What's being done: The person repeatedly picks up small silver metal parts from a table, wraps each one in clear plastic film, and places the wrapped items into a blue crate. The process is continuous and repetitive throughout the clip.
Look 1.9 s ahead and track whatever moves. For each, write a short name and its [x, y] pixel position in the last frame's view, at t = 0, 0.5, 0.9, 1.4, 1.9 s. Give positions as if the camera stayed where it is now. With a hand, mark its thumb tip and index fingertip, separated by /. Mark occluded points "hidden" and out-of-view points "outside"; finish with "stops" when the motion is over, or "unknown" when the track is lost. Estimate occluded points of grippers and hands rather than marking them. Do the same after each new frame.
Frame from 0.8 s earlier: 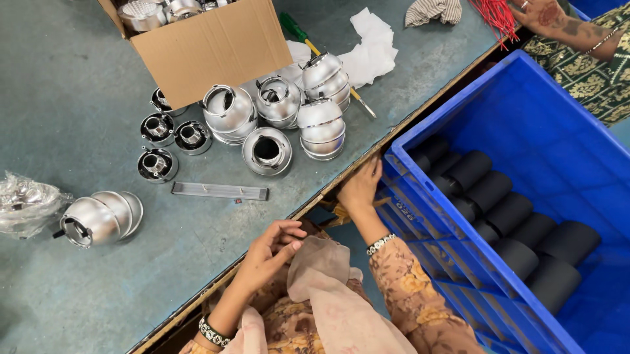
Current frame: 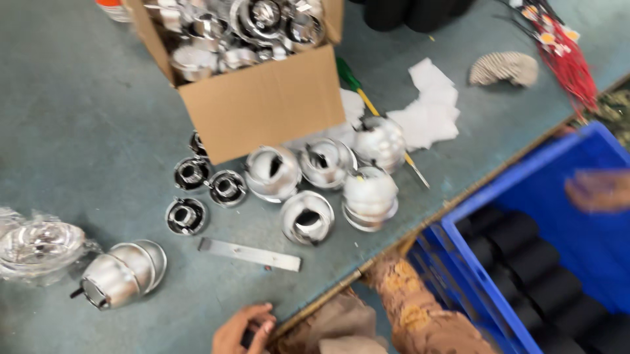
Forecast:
left hand: [263, 314]/[261, 300] [267, 334]/[264, 324] [268, 322]/[271, 307] [271, 339]/[272, 320] [277, 338]/[277, 322]
right hand: [352, 199]/[363, 178] [348, 190]/[358, 169] [362, 224]/[372, 198] [380, 243]/[383, 219] [395, 253]/[396, 240]

